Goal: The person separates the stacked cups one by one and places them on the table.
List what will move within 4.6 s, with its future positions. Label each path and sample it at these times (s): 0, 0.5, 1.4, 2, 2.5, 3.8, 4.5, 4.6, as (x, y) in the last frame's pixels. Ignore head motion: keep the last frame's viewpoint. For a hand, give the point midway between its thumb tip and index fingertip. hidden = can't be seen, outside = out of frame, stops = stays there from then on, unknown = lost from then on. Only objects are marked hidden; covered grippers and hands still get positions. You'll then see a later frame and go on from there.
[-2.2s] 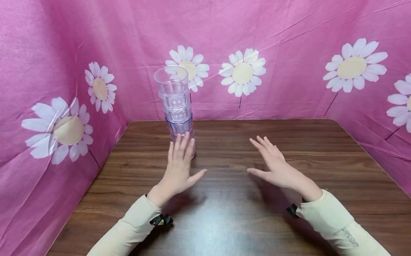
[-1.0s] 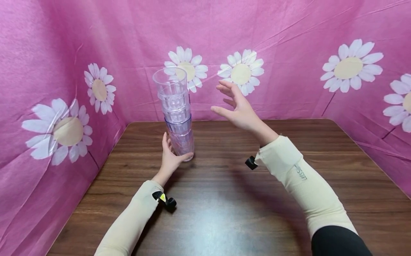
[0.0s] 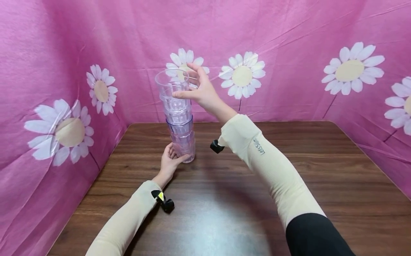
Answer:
clear plastic cup: (173, 86) (174, 86) (179, 73) (211, 76) (230, 101) (279, 123) (307, 131) (310, 132)
right hand: (184, 76) (177, 81) (184, 65) (217, 68) (235, 95) (287, 120) (316, 127) (319, 128)

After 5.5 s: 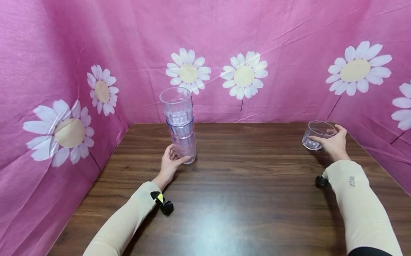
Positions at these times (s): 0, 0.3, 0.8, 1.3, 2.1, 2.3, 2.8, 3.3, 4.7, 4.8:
clear plastic cup: (177, 105) (177, 105) (177, 105) (177, 105) (177, 105) (177, 105) (177, 105) (177, 105) (181, 93) (182, 90)
right hand: (329, 131) (333, 123) (326, 105) (285, 99) (230, 99) (216, 97) (190, 95) (182, 97) (186, 85) (188, 83)

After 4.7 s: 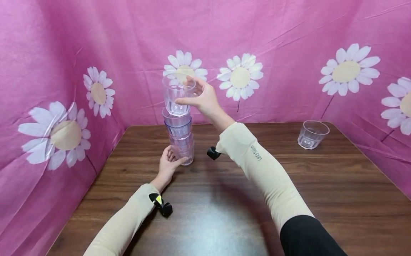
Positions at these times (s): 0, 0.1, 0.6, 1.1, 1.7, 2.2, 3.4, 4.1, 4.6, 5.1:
clear plastic cup: (179, 95) (180, 91) (195, 89) (213, 98) (235, 116) (246, 123) (271, 132) (277, 135) stops
right hand: (184, 86) (186, 84) (201, 82) (219, 91) (243, 110) (254, 118) (279, 129) (286, 132) (285, 131) (287, 121)

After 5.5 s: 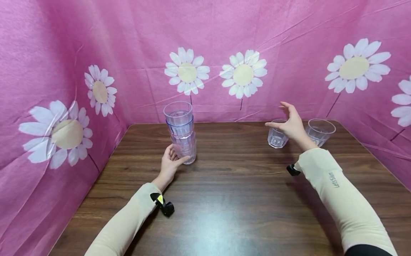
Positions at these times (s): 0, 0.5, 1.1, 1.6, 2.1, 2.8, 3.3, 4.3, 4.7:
clear plastic cup: (179, 117) (179, 117) (179, 117) (179, 117) (179, 117) (179, 117) (180, 114) (197, 94) (217, 99)
right hand: (280, 112) (254, 111) (228, 110) (206, 109) (187, 106) (183, 110) (185, 106) (205, 87) (226, 93)

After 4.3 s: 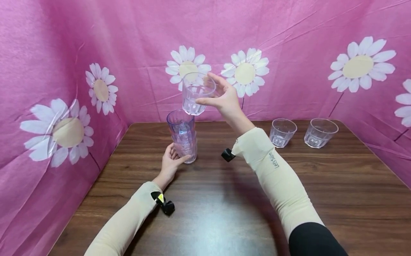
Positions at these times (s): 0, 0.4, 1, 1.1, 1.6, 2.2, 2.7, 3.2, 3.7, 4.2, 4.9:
clear plastic cup: (198, 93) (218, 98) (234, 118) (236, 121) (246, 130) (250, 133) stops
right hand: (206, 86) (227, 92) (244, 112) (246, 114) (255, 125) (258, 128) (258, 128) (260, 126) (259, 115) (235, 109) (204, 112)

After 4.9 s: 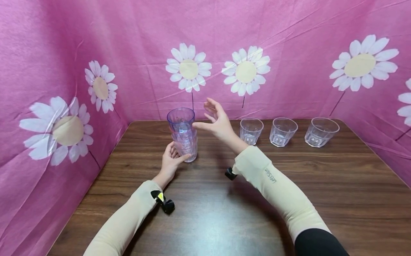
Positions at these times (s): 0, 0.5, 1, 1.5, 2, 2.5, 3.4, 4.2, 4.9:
purple translucent cup: (182, 124) (182, 124) (182, 124) (182, 124) (181, 121) (186, 113) (209, 106) (219, 124) (217, 132)
right hand: (205, 111) (189, 114) (186, 118) (187, 118) (187, 115) (192, 108) (217, 100) (226, 118) (224, 128)

